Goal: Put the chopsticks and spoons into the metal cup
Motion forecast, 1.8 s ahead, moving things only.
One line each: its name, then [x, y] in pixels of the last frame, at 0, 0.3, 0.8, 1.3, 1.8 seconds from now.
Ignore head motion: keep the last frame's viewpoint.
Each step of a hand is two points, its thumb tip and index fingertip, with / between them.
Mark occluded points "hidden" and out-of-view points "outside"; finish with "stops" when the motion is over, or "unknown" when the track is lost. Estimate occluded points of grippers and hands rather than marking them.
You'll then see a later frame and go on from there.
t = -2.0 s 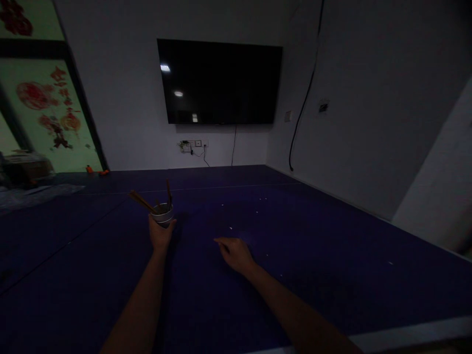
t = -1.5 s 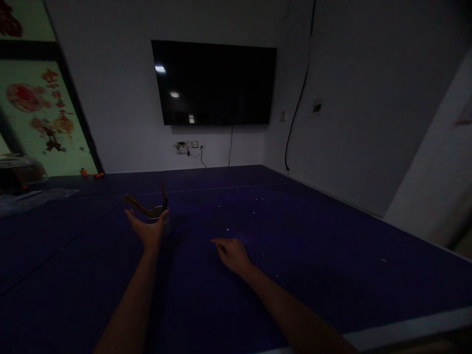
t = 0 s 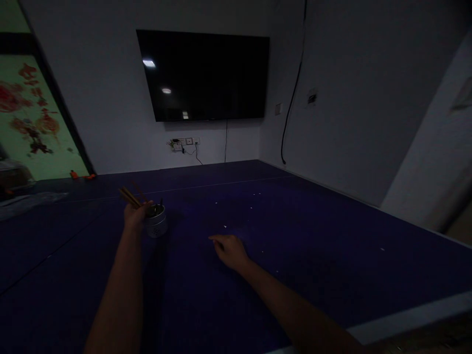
bunch of wooden chopsticks: [138, 205] [140, 203] [129, 201] [81, 190] [105, 218]
left hand: [153, 203]/[145, 201] [150, 200]/[146, 201] [132, 194]/[126, 194] [86, 182]/[77, 183] [116, 200]/[111, 212]

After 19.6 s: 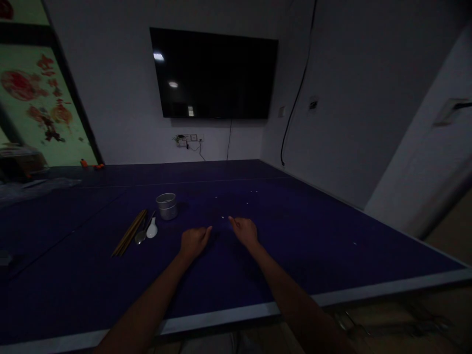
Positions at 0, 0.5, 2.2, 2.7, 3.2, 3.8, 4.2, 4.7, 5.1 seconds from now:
bunch of wooden chopsticks: [131, 232] [132, 232] [132, 227] [130, 229] [113, 216] [205, 227] [208, 235] stops
left hand: [211, 230]/[206, 241] [140, 220]/[135, 222] [139, 230]/[134, 234] [138, 234]/[133, 231] [127, 219]/[105, 213] [212, 224]/[210, 222] [211, 225]/[213, 227] [210, 226]/[213, 228] [206, 227]/[209, 232]
right hand: [230, 218]/[235, 232] [232, 219]/[237, 232] [230, 221]/[237, 233] [230, 221]/[237, 233] [229, 221]/[235, 232] [213, 220]/[209, 214] [211, 228]/[204, 226] [211, 230]/[207, 232] [214, 231]/[209, 232]

